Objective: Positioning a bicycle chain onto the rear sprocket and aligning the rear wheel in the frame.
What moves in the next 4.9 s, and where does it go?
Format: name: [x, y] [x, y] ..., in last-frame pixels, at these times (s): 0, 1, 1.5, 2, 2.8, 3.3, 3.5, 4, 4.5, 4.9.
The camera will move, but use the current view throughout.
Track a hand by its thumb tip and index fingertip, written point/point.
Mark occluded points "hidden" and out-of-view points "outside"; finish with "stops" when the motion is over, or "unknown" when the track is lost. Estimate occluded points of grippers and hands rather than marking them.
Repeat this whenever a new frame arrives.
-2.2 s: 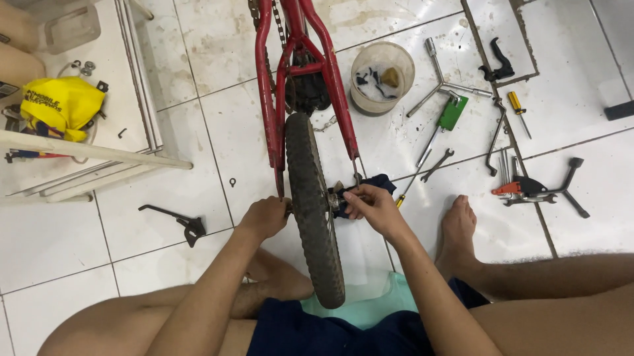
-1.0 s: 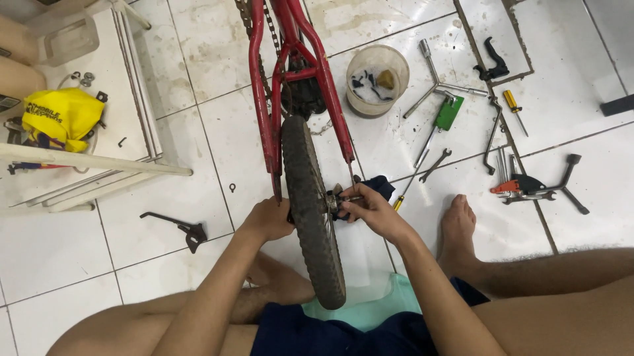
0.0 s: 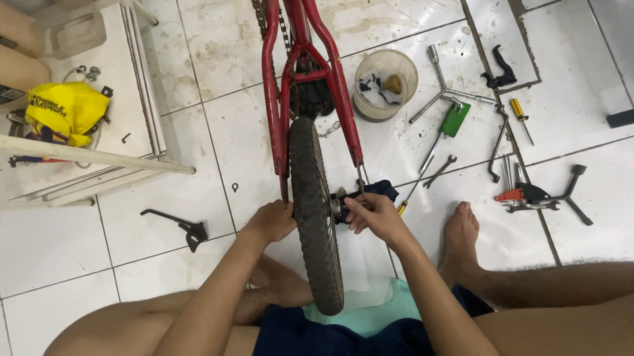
right hand: [345, 202]/[347, 207] [346, 209]/[349, 200] [349, 208]/[350, 195] [348, 208]/[351, 197] [348, 213]/[349, 198] [351, 205]/[352, 199] [350, 196]/[350, 206] [349, 199]/[347, 208] [345, 206]/[346, 202] [340, 214]/[341, 202]

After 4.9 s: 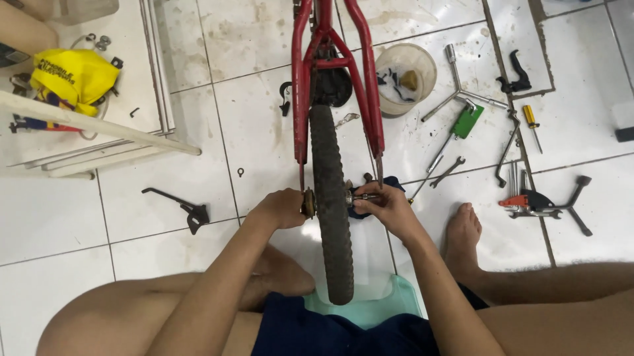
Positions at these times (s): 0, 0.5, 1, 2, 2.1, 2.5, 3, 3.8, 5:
bicycle rear wheel with black knobby tire: [332, 203] [328, 204] [327, 204] [334, 209] [338, 213] [332, 217] [321, 217] stops
left hand: [298, 216]/[295, 221] [300, 222]/[298, 210] [290, 231]/[290, 203] [313, 231]/[294, 223] [312, 228]/[296, 225] [301, 231]/[294, 233] [300, 231]/[291, 232] [296, 228]/[292, 229] [295, 227]/[290, 229]
right hand: [355, 206]/[355, 195] [343, 211]/[345, 199] [349, 194]/[344, 194] [401, 151]/[356, 155] [404, 153]/[358, 154] [389, 151]/[341, 163] [374, 174]/[361, 207] [355, 214]/[356, 224] [351, 227]/[355, 210]

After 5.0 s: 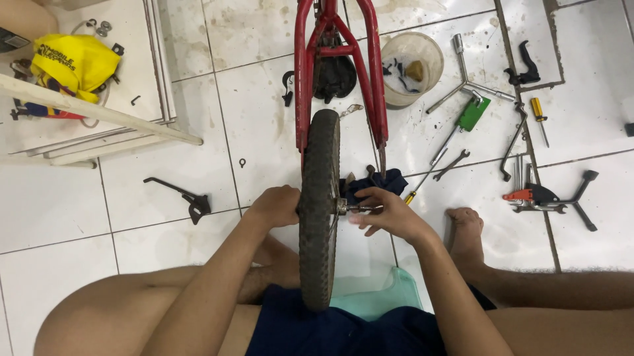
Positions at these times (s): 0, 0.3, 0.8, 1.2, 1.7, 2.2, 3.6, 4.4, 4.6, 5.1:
right hand: [350, 217]/[355, 200] [352, 217]/[355, 206] [353, 216]/[358, 205] [354, 206]/[355, 211] [355, 201]/[355, 212] [352, 202]/[353, 216] [351, 205]/[355, 211] [354, 220]/[360, 200] [357, 197]/[357, 212] [358, 197]/[358, 214]

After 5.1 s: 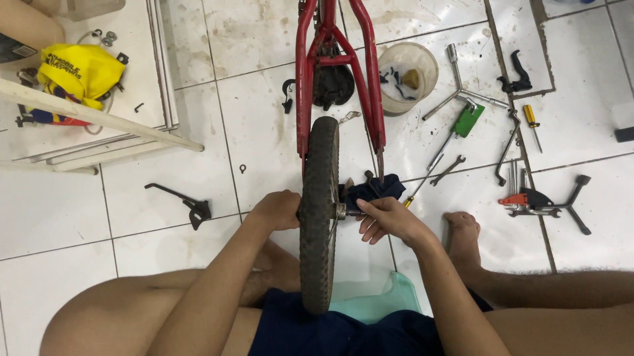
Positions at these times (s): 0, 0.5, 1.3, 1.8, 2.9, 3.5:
right hand: [357, 200]/[357, 217] [356, 206]/[356, 216] [351, 227]/[356, 205] [353, 215]/[356, 209] [356, 222]/[359, 203] [356, 203]/[357, 216]

